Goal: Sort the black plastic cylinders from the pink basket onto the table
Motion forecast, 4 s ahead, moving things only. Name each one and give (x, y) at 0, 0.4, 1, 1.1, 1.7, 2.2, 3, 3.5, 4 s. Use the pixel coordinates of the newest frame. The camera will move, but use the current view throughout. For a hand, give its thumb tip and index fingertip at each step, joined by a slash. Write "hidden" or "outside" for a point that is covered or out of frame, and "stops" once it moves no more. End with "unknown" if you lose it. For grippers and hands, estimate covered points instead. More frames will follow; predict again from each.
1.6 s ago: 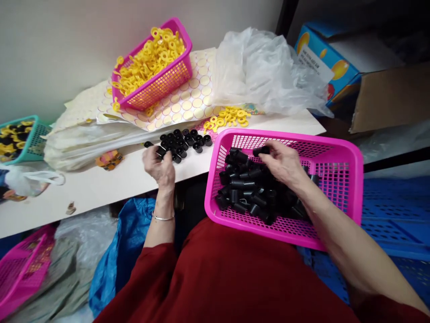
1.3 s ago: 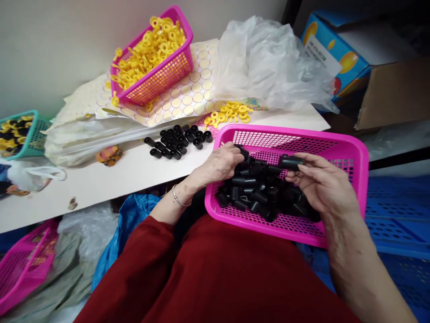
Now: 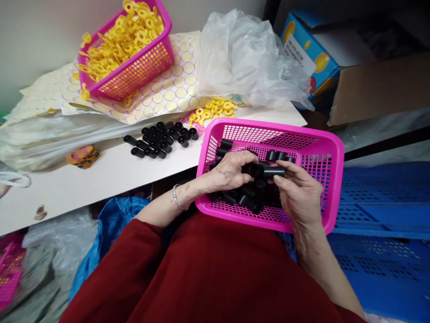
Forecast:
black plastic cylinder: (251, 169) (253, 170) (253, 160) (251, 159) (255, 167) (167, 156) (153, 156) stops
black plastic cylinder: (273, 171) (273, 176) (279, 174) (269, 178) (267, 178) hidden hidden hidden hidden
black plastic cylinder: hidden hidden hidden hidden hidden hidden (256, 152) (277, 164) (274, 171)
left hand: (250, 177)/(257, 168) (257, 181)/(263, 170) (256, 155)/(255, 155) (256, 152)/(248, 157) (267, 170)/(261, 167) (179, 157)/(169, 151) (206, 152)/(210, 153) (218, 155)/(222, 158) (222, 162)/(225, 163)
right hand: (272, 175)/(278, 161) (261, 181)/(266, 168) (265, 182)/(272, 167) (260, 182)/(266, 170) (254, 177)/(260, 165) (266, 163)/(268, 156) (256, 157)/(251, 147) (276, 169)/(281, 159) (276, 174)/(280, 166)

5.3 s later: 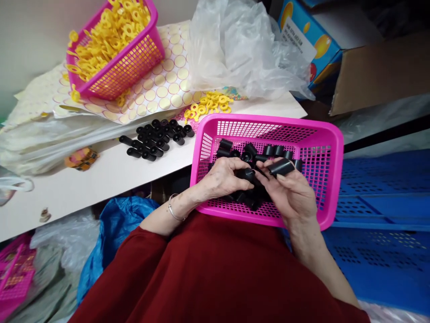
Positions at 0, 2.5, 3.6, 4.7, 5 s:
black plastic cylinder: (245, 175) hidden (135, 159) stops
black plastic cylinder: hidden hidden (237, 156) (248, 168) (248, 167)
black plastic cylinder: hidden hidden (262, 170) (258, 178) (260, 182)
right hand: (273, 175)/(277, 161) (226, 162)/(226, 170) (257, 178)/(259, 162) (244, 180)/(257, 166) (243, 179)/(254, 165)

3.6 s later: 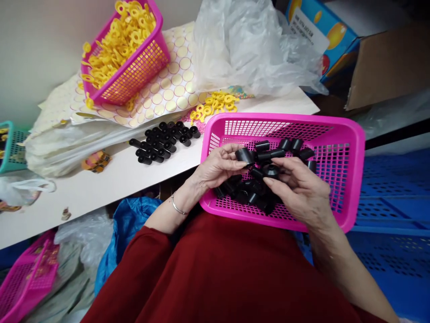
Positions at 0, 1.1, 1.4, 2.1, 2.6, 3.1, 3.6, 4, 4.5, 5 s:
black plastic cylinder: (245, 157) (256, 169) (256, 168) (237, 166) (167, 169) (150, 164) stops
black plastic cylinder: (271, 170) (267, 179) (269, 183) (276, 185) (265, 184) (262, 181) (286, 180) (278, 182) (293, 186) (288, 192)
left hand: (247, 167)/(245, 151) (256, 169)/(252, 159) (250, 164)/(252, 157) (241, 158)/(244, 155) (163, 165)/(166, 161) (148, 160)/(151, 168) (168, 153)/(171, 165) (237, 191)/(241, 194) (239, 185)/(238, 185) (231, 182)/(235, 186)
right hand: (266, 179)/(268, 162) (252, 182)/(265, 166) (251, 181)/(262, 166) (278, 162)/(267, 169) (256, 188)/(260, 170) (250, 190)/(253, 173) (274, 186)/(284, 168) (270, 191)/(277, 174) (282, 192)/(291, 176) (277, 197)/(282, 180)

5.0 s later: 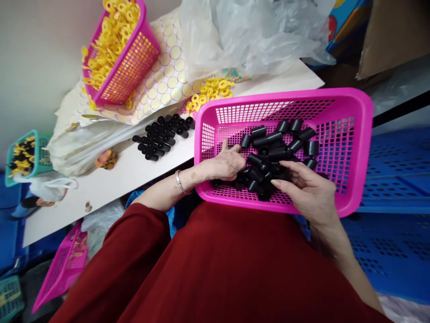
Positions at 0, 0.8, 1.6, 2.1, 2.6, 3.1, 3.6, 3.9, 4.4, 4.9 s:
black plastic cylinder: (284, 174) (279, 167) (283, 165) (281, 166) (279, 161) hidden hidden hidden hidden hidden
black plastic cylinder: hidden hidden (260, 161) (259, 164) (271, 162) (194, 153) (180, 137) stops
black plastic cylinder: hidden hidden hidden hidden hidden hidden hidden hidden (279, 160) (298, 166)
left hand: (228, 170)/(233, 173) (239, 176)/(246, 178) (271, 172)/(270, 164) (269, 174)/(266, 170) (274, 168)/(280, 157) (196, 153)/(188, 144) (184, 139)/(179, 134) (182, 134)/(176, 127) (234, 159)/(237, 164) (238, 158)/(240, 160)
right hand: (272, 180)/(277, 162) (271, 174)/(276, 157) (272, 170)/(270, 153) (273, 170)/(269, 154) (279, 162)/(279, 154) (291, 153)/(295, 141) (290, 156)/(292, 153) (286, 165)/(280, 161) (275, 161)/(270, 155) (286, 171)/(296, 156)

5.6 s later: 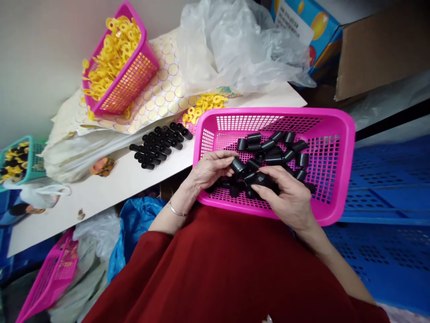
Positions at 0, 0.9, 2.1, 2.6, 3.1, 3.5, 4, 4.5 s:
black plastic cylinder: (239, 166) (252, 178) (174, 169) (178, 158) (175, 151) stops
left hand: (234, 160)/(238, 157) (251, 175)/(254, 168) (169, 175)/(176, 165) (187, 161)/(178, 157) (183, 153)/(179, 151) (178, 156)/(173, 152) (234, 178)/(236, 178) (248, 182)/(253, 186)
right hand: (254, 184)/(256, 172) (244, 184)/(261, 161) (268, 175)/(271, 173) (261, 182)/(260, 179) (265, 179)/(263, 173) (259, 188)/(260, 194) (270, 183)/(269, 186) (275, 186)/(284, 187)

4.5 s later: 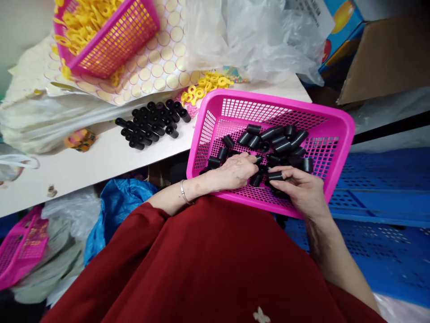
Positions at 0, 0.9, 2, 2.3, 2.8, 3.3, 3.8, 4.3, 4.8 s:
black plastic cylinder: (276, 176) (296, 175) (314, 180) (300, 180) (285, 180) (273, 179) hidden hidden hidden
black plastic cylinder: hidden hidden (287, 165) (278, 162) (272, 168) (263, 172) (162, 145) (168, 137) (165, 137)
left hand: (243, 173)/(248, 177) (269, 163)/(280, 165) (289, 179)/(288, 165) (292, 178)/(278, 165) (286, 190)/(285, 167) (265, 184)/(274, 166) (165, 145)/(164, 144) (165, 137)/(167, 144) (194, 153)/(194, 155)
right hand: (271, 180)/(279, 181) (295, 176)/(301, 167) (305, 184)/(323, 173) (286, 186)/(309, 171) (255, 193)/(293, 159) (257, 178)/(261, 161) (269, 174)/(271, 162) (251, 169)/(246, 170) (227, 170)/(228, 173)

